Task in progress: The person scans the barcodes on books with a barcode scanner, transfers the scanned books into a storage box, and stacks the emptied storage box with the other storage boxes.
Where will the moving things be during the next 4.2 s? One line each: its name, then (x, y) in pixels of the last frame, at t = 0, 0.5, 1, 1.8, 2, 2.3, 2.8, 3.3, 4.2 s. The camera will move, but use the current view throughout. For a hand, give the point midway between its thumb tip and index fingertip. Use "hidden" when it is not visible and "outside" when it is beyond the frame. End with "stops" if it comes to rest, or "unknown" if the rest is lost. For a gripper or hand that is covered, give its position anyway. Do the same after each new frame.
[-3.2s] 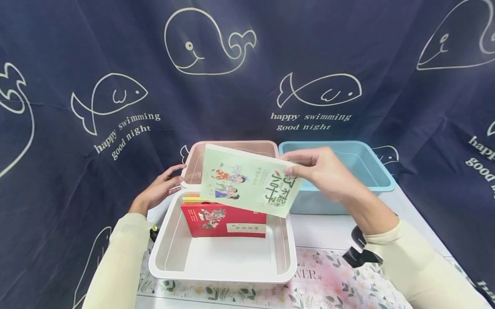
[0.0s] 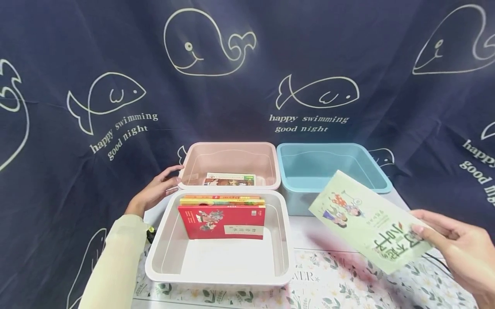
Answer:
pale green book: (371, 221) (339, 181) (288, 151) (230, 156) (226, 163) (223, 171) (219, 179) (215, 183) hidden
right hand: (415, 222) (376, 174) (322, 139) (256, 141) (250, 150) (247, 161) (241, 177) (239, 183) (242, 185)

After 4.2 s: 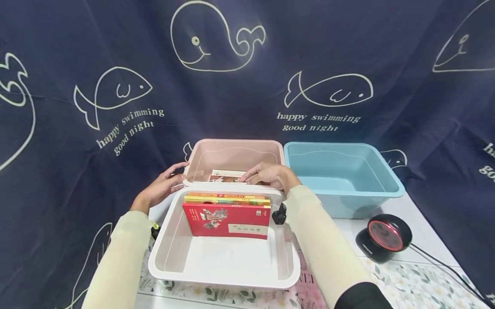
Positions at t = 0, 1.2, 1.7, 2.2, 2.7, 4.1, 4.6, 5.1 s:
red book: (227, 221) (227, 221) (227, 221) (227, 222) (226, 226) (245, 183) (298, 167) (347, 186)
right hand: (248, 184) (270, 191) (268, 205) (254, 213) (248, 213) (281, 168) (347, 157) (404, 182)

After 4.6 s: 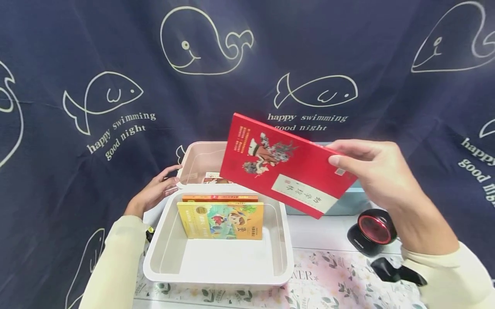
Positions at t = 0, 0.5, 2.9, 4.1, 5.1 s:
red book: (288, 166) (334, 182) hidden (283, 137) (229, 157)
right hand: (333, 154) (386, 176) unknown

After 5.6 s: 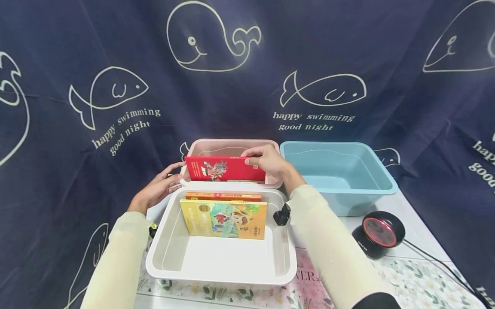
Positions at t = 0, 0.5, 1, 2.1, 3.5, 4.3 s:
yellow book: (224, 219) (224, 219) (224, 219) (224, 219) (223, 221) (225, 206)
right hand: (247, 160) (244, 174) (246, 180) (258, 181) (244, 211) (253, 194)

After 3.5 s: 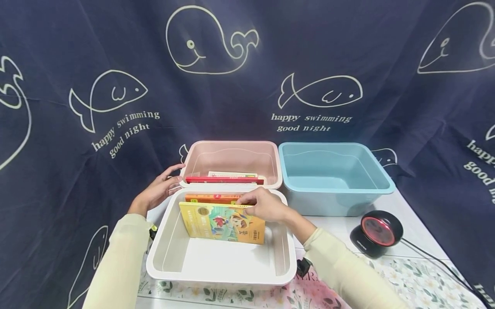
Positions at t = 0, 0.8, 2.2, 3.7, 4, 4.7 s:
yellow book: (223, 222) (225, 207) (328, 191) hidden (389, 266) (356, 166)
right hand: (244, 211) (252, 194) (371, 185) unknown

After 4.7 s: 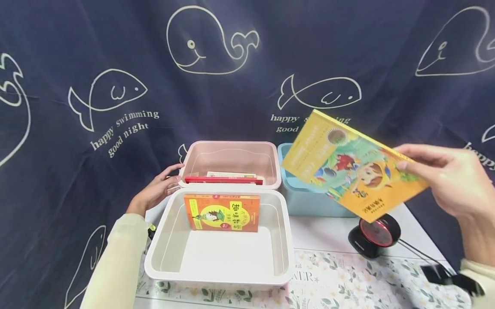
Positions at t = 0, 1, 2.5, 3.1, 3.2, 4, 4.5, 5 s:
yellow book: (354, 167) (258, 137) (221, 172) (220, 175) (220, 175) (222, 174) stops
right hand: (399, 159) (289, 121) (243, 171) (242, 176) (243, 176) (246, 173) (251, 154) (257, 188)

